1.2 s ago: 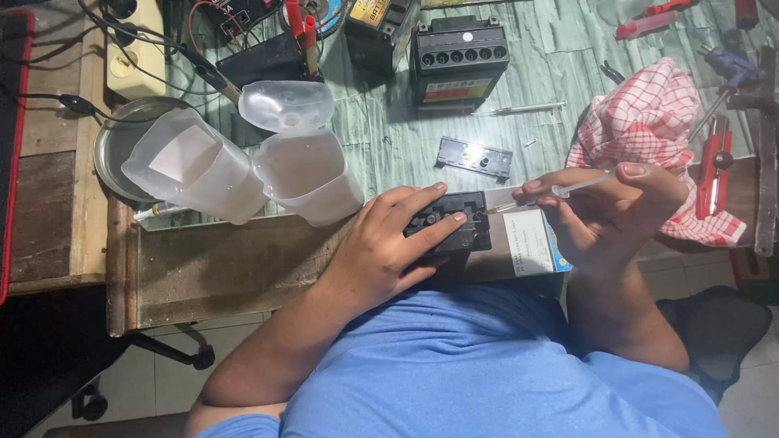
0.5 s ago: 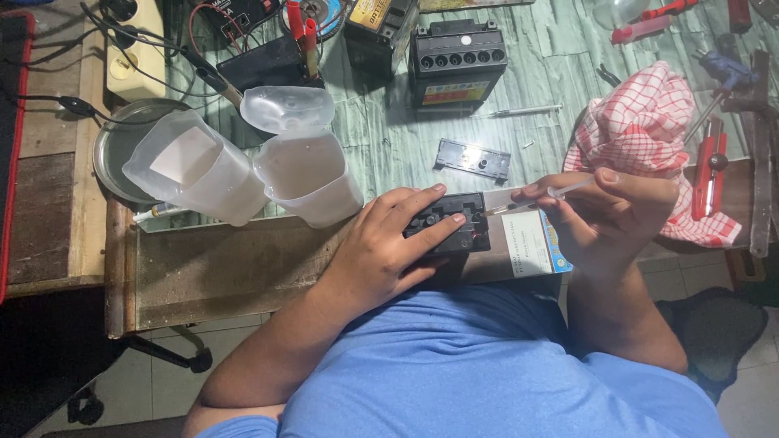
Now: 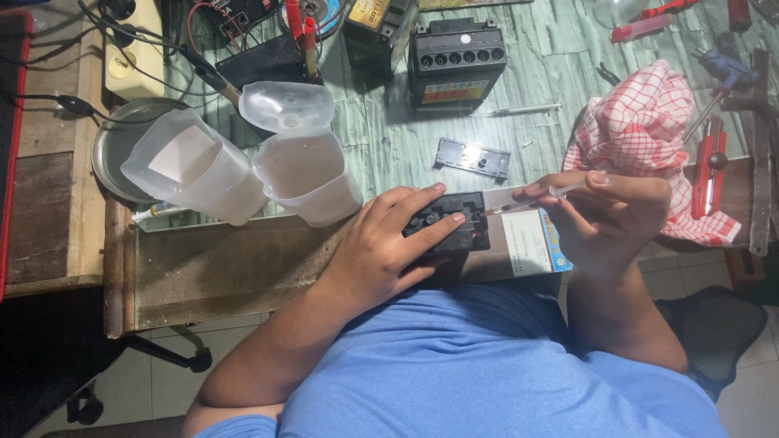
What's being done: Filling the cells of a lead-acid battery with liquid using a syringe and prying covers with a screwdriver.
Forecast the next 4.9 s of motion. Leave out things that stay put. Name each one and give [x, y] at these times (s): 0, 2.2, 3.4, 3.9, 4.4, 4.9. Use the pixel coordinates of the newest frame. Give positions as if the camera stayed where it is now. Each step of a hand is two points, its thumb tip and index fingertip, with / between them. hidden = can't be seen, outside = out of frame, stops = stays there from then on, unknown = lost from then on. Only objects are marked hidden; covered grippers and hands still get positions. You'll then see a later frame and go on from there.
thin clear plastic syringe: [542, 197] [550, 186] [297, 82] [304, 86] [294, 95] [289, 93]
left hand: [430, 271]/[456, 217] outside [298, 122]/outside [311, 120]/[283, 13] [306, 111]/[287, 28] [304, 116]/[291, 36]
right hand: [543, 200]/[597, 183] [575, 169]/[620, 169] [301, 107]/[315, 49] [311, 85]/[329, 54] [294, 71]/[313, 61] [315, 19]/[308, 6]

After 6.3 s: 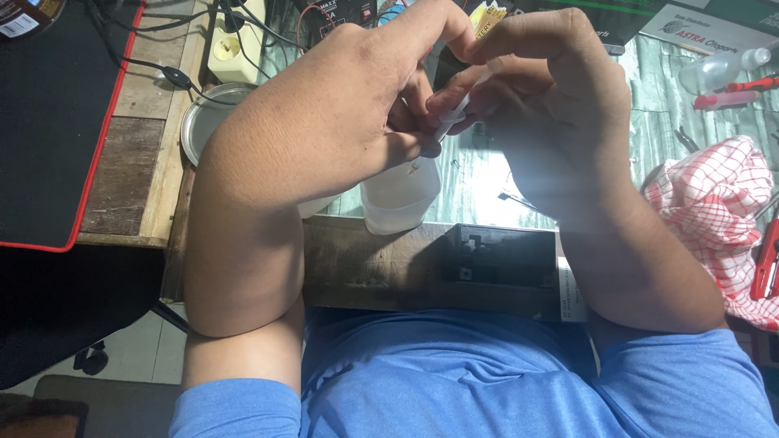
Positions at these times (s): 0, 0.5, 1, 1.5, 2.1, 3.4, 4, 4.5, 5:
thin clear plastic syringe: [446, 124] [444, 119] [443, 117] [443, 111] [622, 127] [633, 248] [640, 247] [650, 246] [649, 251]
left hand: [425, 142]/[469, 68] [434, 144]/[467, 64] [422, 136]/[474, 42] [390, 129]/[393, 70] [507, 330]/[503, 343] [493, 296]/[533, 253] stops
right hand: [464, 87]/[485, 56] [433, 139]/[492, 38] [435, 134]/[490, 41] [435, 115]/[498, 25] [676, 85]/[683, 79] [623, 248]/[717, 238] [632, 249]/[715, 233] [637, 249]/[729, 235] [638, 251]/[732, 244]

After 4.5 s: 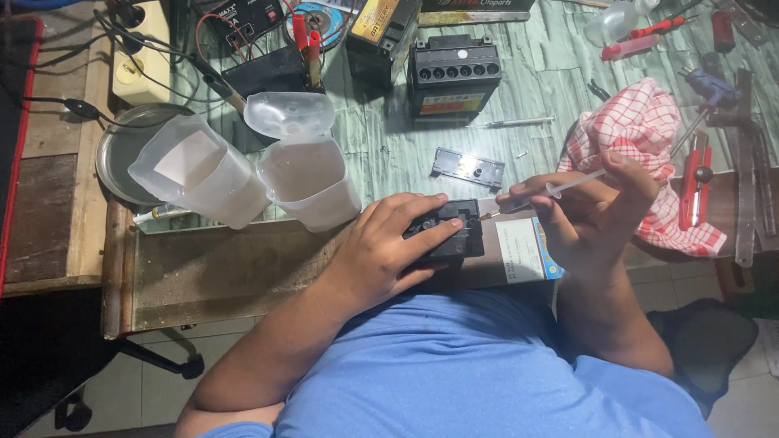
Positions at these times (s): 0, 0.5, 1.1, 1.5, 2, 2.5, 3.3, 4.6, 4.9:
thin clear plastic syringe: [542, 195] [541, 199] [535, 205] [533, 205] [531, 206] [526, 210] [563, 196] [316, 108] [320, 105]
left hand: [432, 272]/[454, 222] [432, 273]/[454, 222] [433, 272]/[454, 222] [433, 273]/[453, 222] [431, 273]/[453, 223] [431, 274]/[453, 223] [434, 271]/[440, 240] [330, 134]/[337, 18] [326, 118]/[344, 32]
right hand: [535, 200]/[597, 170] [536, 202]/[601, 178] [533, 205]/[592, 186] [536, 208]/[583, 191] [534, 210]/[572, 191] [534, 213]/[557, 199] [581, 183]/[616, 181] [323, 84]/[330, 69] [323, 91]/[337, 70]

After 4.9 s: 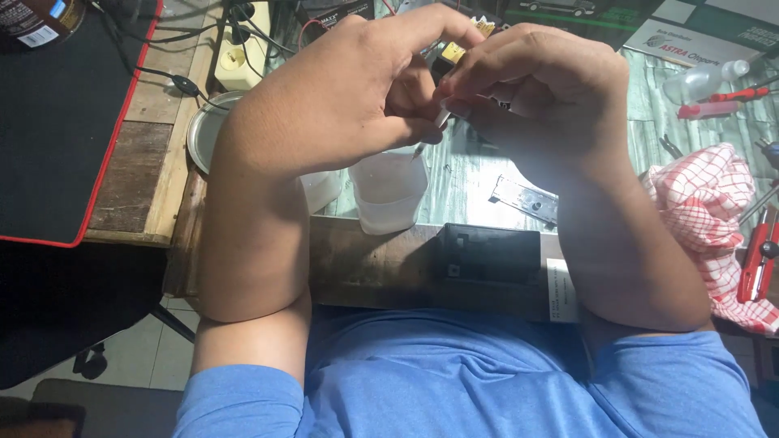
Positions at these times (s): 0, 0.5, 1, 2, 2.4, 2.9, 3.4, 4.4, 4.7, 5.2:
thin clear plastic syringe: [439, 120] [446, 118] [444, 122] [438, 123] [434, 127] [435, 124] [441, 129] [443, 148] [452, 146] [680, 218]
left hand: [440, 133]/[484, 61] [443, 141]/[474, 79] [447, 143]/[476, 77] [438, 146]/[469, 77] [407, 146]/[473, 78] [428, 153]/[465, 85] [418, 150]/[447, 92] [384, 185]/[398, 112] [452, 362]/[440, 343] [487, 296]/[471, 288]
right hand: [442, 108]/[466, 93] [468, 71]/[534, 62] [481, 76]/[536, 64] [465, 79]/[473, 72] [457, 82]/[468, 77] [465, 75]/[474, 68] [495, 80]/[446, 92] [494, 81]/[447, 97] [519, 67]/[464, 88] outside/[748, 153]

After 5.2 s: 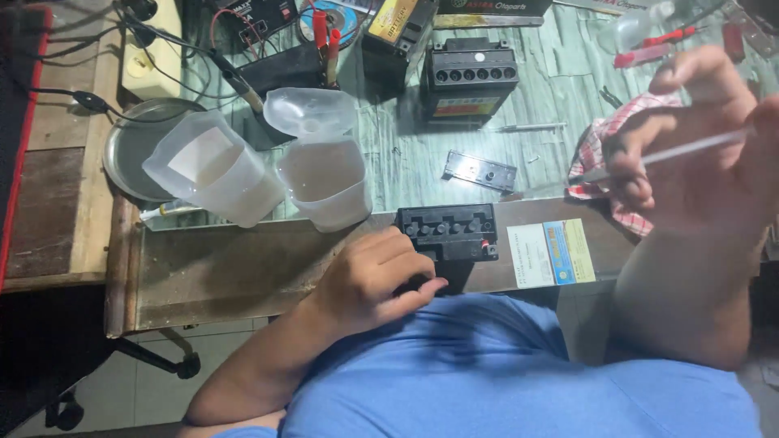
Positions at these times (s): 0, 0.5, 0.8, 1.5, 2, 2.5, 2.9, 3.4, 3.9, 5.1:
thin clear plastic syringe: [609, 170] [582, 213] [573, 213] [565, 216] [558, 218] [550, 219] [555, 216] [553, 143] [389, 62] [335, 106]
left hand: [442, 280]/[424, 274] [444, 275]/[463, 223] [442, 274]/[468, 223] [444, 276]/[467, 224] [443, 278]/[467, 225] [442, 279]/[466, 223] [443, 270]/[446, 244] [281, 326]/[265, 287] [337, 113]/[328, 11] [304, 127]/outside
right hand: [766, 101]/[662, 95] [683, 184]/[613, 163] [662, 189]/[604, 159] [642, 202]/[596, 153] [606, 207]/[592, 157] [595, 218]/[584, 196] [605, 221]/[609, 208] [630, 112]/[643, 91] [416, 36]/outside [341, 98]/[346, 72]

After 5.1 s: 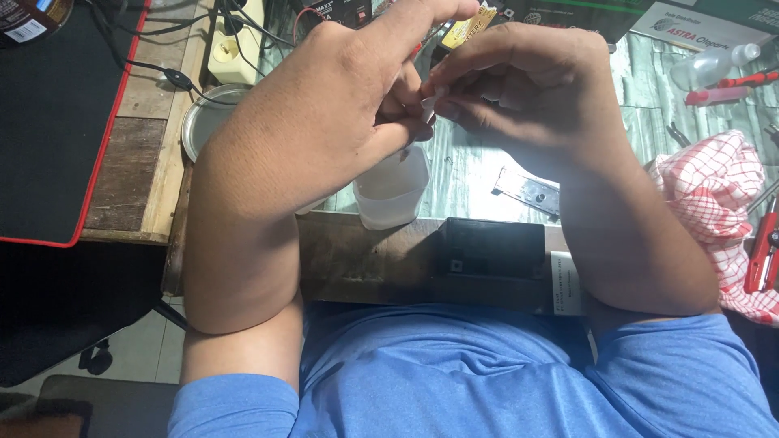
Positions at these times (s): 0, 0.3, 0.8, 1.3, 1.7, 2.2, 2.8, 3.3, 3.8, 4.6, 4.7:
thin clear plastic syringe: [426, 114] [426, 113] [433, 118] [435, 116] [437, 116] [428, 116] [428, 115] [429, 112] [429, 112] [654, 144] [673, 167]
left hand: [393, 130]/[478, 15] [420, 136]/[477, 20] [428, 135]/[475, 33] [431, 134]/[475, 41] [423, 140]/[473, 33] [414, 151]/outside [424, 343]/[396, 312] [493, 283]/[489, 268] [488, 282]/[486, 255] [485, 277]/[500, 236] [483, 287]/[508, 238]
right hand: [431, 107]/[441, 84] [419, 115]/[435, 91] [431, 93]/[457, 88] [476, 65]/[497, 52] [450, 92]/[491, 36] [420, 133]/[457, 36] [422, 131]/[469, 28] [424, 127]/[473, 33] [423, 127]/[470, 34] [652, 142]/outside [664, 161]/outside

